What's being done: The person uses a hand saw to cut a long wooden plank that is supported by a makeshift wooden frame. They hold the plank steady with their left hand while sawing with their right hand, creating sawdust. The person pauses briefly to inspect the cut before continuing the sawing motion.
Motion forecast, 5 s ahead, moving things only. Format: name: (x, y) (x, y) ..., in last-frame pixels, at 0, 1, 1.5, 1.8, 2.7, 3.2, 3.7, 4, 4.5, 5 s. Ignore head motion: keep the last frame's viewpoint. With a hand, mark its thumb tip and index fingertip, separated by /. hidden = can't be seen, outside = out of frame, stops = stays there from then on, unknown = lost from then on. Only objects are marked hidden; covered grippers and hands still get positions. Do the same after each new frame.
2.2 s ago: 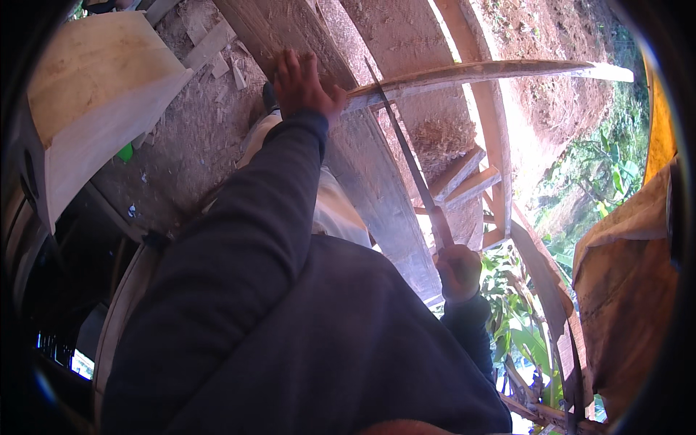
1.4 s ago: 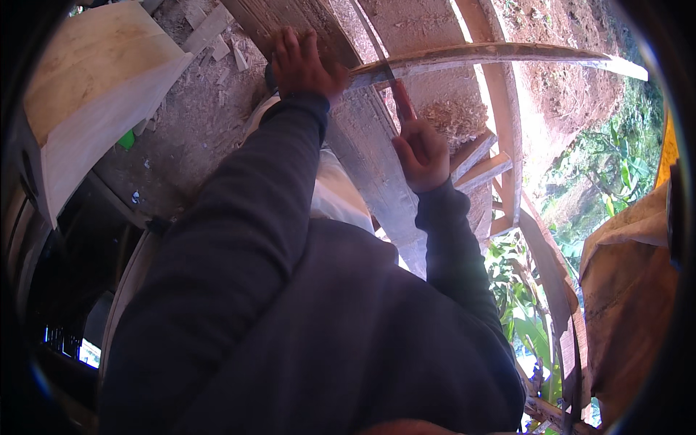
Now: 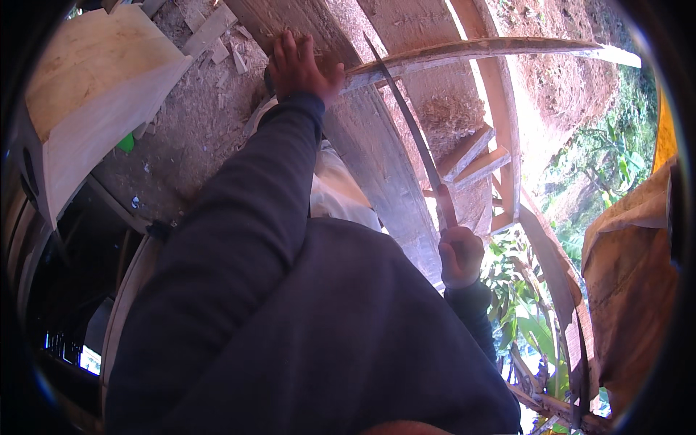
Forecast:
hand saw with red handle: (421, 147) (392, 64) (392, 64) (387, 58) (488, 148) (462, 119) (460, 158) stops
long narrow wooden plank: (478, 49) (481, 52) (480, 54) (482, 49) (489, 52) (477, 54) (454, 67) (452, 73) (445, 63) (403, 70)
left hand: (336, 65)/(308, 35) (342, 66)/(316, 34) (341, 66)/(315, 34) (336, 63)/(310, 34) (356, 94)/(339, 73) (326, 106)/(304, 82) (282, 142)/(263, 121) (287, 142)/(269, 120) (277, 145)/(256, 123) (278, 142)/(255, 120)
right hand: (438, 235)/(439, 235) (400, 126)/(401, 127) (400, 129)/(402, 129) (394, 115)/(390, 111) (429, 182)/(436, 174) (382, 166)/(394, 142) outside outside (532, 407)/(549, 391) unknown

